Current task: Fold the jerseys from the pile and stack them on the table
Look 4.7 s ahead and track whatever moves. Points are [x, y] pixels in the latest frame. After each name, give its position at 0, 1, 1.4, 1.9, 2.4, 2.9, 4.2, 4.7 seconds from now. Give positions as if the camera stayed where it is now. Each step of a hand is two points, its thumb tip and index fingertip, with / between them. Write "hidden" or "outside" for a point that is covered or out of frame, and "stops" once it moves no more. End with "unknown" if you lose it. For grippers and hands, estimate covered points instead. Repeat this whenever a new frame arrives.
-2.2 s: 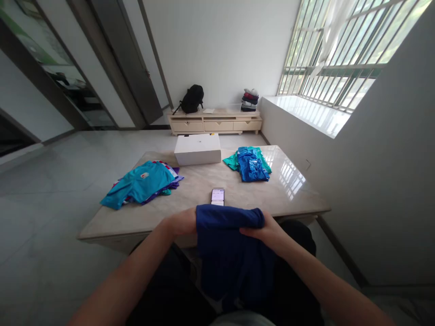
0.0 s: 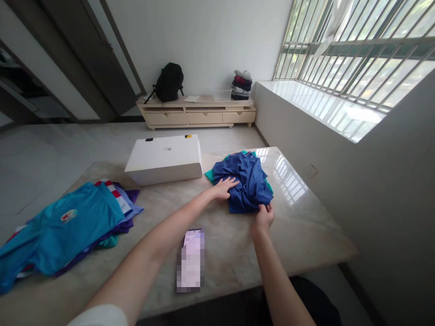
navy blue jersey: [245, 179] [241, 199] stops
turquoise jersey: [65, 228] [67, 232] [66, 239] [95, 275] outside hidden outside outside
left hand: [226, 196]/[240, 184] [64, 252]/[57, 243] [62, 266]/[62, 262] [56, 311]/[46, 303] outside unknown

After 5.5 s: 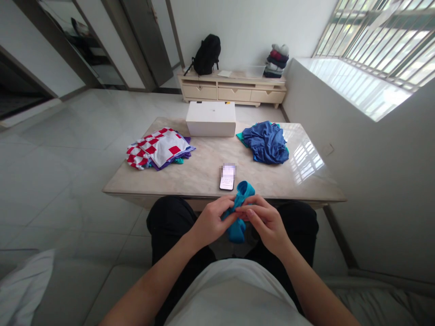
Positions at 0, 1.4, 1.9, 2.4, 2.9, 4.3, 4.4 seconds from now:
turquoise jersey: [239, 210] [262, 190] [253, 196] [271, 181] [399, 30] [264, 170] [269, 167]
left hand: [241, 214]/[240, 215] [234, 180]/[237, 172] [229, 193]/[228, 194] [251, 153]/[247, 161] [314, 40]/[310, 47] [259, 158]/[256, 159] [260, 157]/[258, 157]
right hand: [250, 210]/[239, 208] [289, 180]/[282, 171] [280, 184]/[280, 177] [298, 148]/[298, 147] outside [277, 165]/[277, 168] [279, 159]/[278, 161]

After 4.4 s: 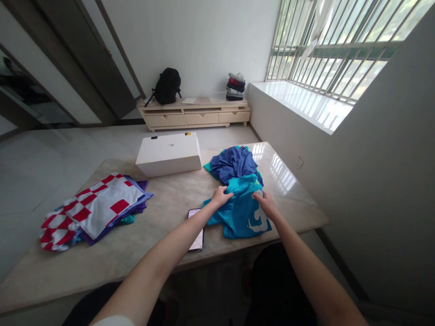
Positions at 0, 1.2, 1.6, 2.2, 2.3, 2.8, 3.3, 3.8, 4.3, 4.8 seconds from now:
turquoise jersey: [243, 208] [231, 162] [231, 170] stops
red and white checkered jersey: [92, 210] [92, 210] [91, 213] [65, 223] [63, 231] [177, 277] [176, 282] outside outside outside
left hand: [233, 194]/[231, 193] [226, 172]/[223, 164] [96, 220]/[97, 214] [96, 225]/[105, 222] [101, 235]/[110, 229] [182, 278]/[173, 255] [172, 261]/[161, 247] outside/[152, 325] outside outside
right hand: [254, 194]/[253, 195] [235, 168]/[238, 161] [259, 203]/[259, 198] [273, 228]/[268, 230] [275, 226]/[272, 227] [197, 284]/[199, 277] [188, 292]/[192, 284] outside outside outside

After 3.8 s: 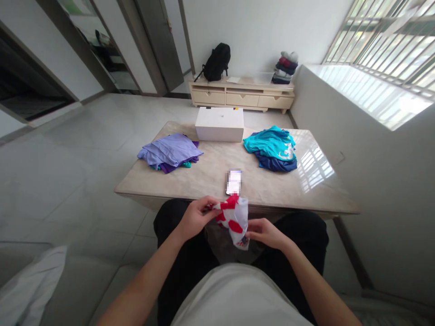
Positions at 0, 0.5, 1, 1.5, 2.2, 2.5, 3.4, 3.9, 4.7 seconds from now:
red and white checkered jersey: [232, 220] [226, 239] [249, 231] [241, 271] [244, 202] [249, 192] [246, 214] [244, 206] [258, 193]
left hand: [221, 209]/[220, 207] [218, 208]/[223, 208] [220, 251]/[222, 253] outside/[231, 312] [217, 183]/[216, 179] [217, 162]/[209, 158] [261, 189]/[250, 196] [249, 191]/[253, 194] [248, 176]/[248, 158]
right hand: [246, 232]/[240, 226] [238, 243]/[237, 248] [289, 234]/[285, 242] [259, 282]/[249, 269] [293, 181]/[284, 180] [292, 179]/[285, 173] [263, 189]/[255, 198] [265, 203]/[272, 167] [269, 172]/[267, 172]

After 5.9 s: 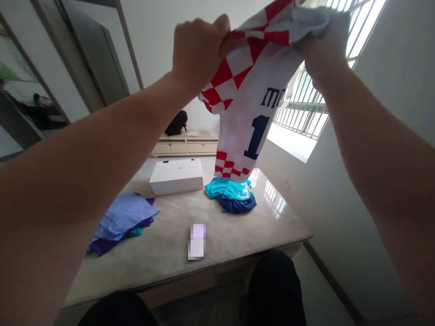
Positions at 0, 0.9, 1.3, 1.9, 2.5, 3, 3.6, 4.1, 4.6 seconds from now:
red and white checkered jersey: [248, 95] [234, 213] [233, 211] [234, 186] [227, 182] [229, 186] stops
lavender jersey: [126, 216] [126, 216] [126, 216] [126, 216] [126, 216] [113, 218] [95, 236] [146, 297] [242, 273]
left hand: [240, 21]/[217, 36] [227, 193]/[226, 195] [228, 201]/[222, 197] [227, 178]/[225, 173] [222, 188]/[217, 182] [115, 234]/[111, 229] [124, 233]/[120, 240] [166, 325]/[165, 279] [208, 318]/[211, 306]
right hand: [292, 29]/[290, 36] [254, 197]/[253, 196] unknown

